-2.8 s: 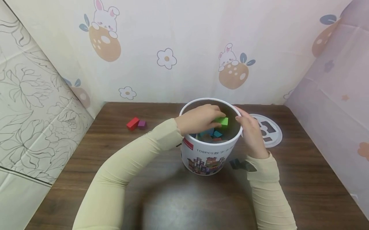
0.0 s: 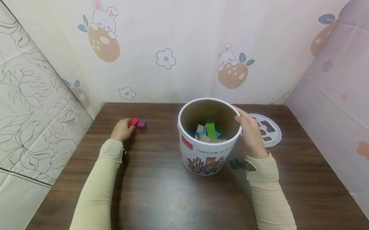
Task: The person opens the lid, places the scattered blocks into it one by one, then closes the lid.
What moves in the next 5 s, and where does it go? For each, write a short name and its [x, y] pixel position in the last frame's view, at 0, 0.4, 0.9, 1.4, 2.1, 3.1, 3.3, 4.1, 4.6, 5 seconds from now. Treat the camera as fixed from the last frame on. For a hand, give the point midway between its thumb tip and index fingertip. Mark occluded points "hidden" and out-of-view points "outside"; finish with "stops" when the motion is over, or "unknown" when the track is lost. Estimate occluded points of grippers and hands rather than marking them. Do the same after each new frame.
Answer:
red rectangular block: [133, 123] [133, 123] [132, 115] [150, 101] [203, 103] [220, 122] [220, 123] [218, 136] stops
left hand: [137, 122] [135, 123] [134, 114] [154, 101] [208, 104] [226, 122] [227, 122] [222, 109] [174, 98] [156, 114]

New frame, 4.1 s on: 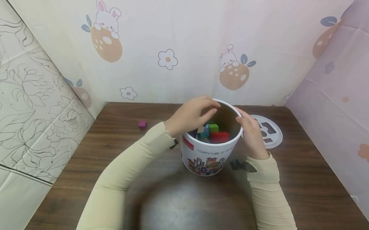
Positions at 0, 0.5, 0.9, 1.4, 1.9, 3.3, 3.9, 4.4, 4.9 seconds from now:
purple cube block: [142, 125] hidden hidden hidden hidden [200, 107] [221, 113] [219, 118] hidden
left hand: [223, 110] [176, 99] [157, 114] [151, 123] [147, 122] [209, 107] [231, 114] [230, 118] [229, 110]

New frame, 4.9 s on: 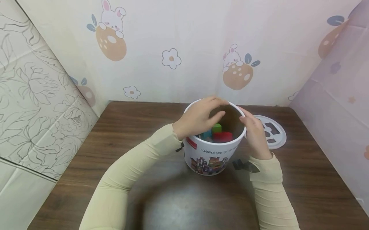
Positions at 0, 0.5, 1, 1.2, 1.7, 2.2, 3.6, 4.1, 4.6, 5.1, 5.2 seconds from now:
white shape-sorter lid: [266, 132] [266, 132] [266, 132] [266, 132] [266, 132] [266, 132] hidden hidden [262, 113] [256, 103] [252, 101]
left hand: [233, 109] [201, 103] [196, 111] stops
right hand: [246, 110] [245, 110] [246, 110] [245, 110] [251, 113] [282, 114] unknown

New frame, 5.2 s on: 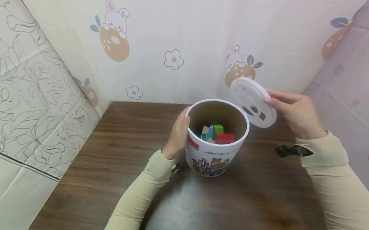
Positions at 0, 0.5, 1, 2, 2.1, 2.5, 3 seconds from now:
white shape-sorter lid: [253, 102] [232, 108] [221, 116] [215, 120] stops
right hand: [272, 96] [239, 124] [221, 140] [234, 128] [241, 121] [248, 117] [248, 117]

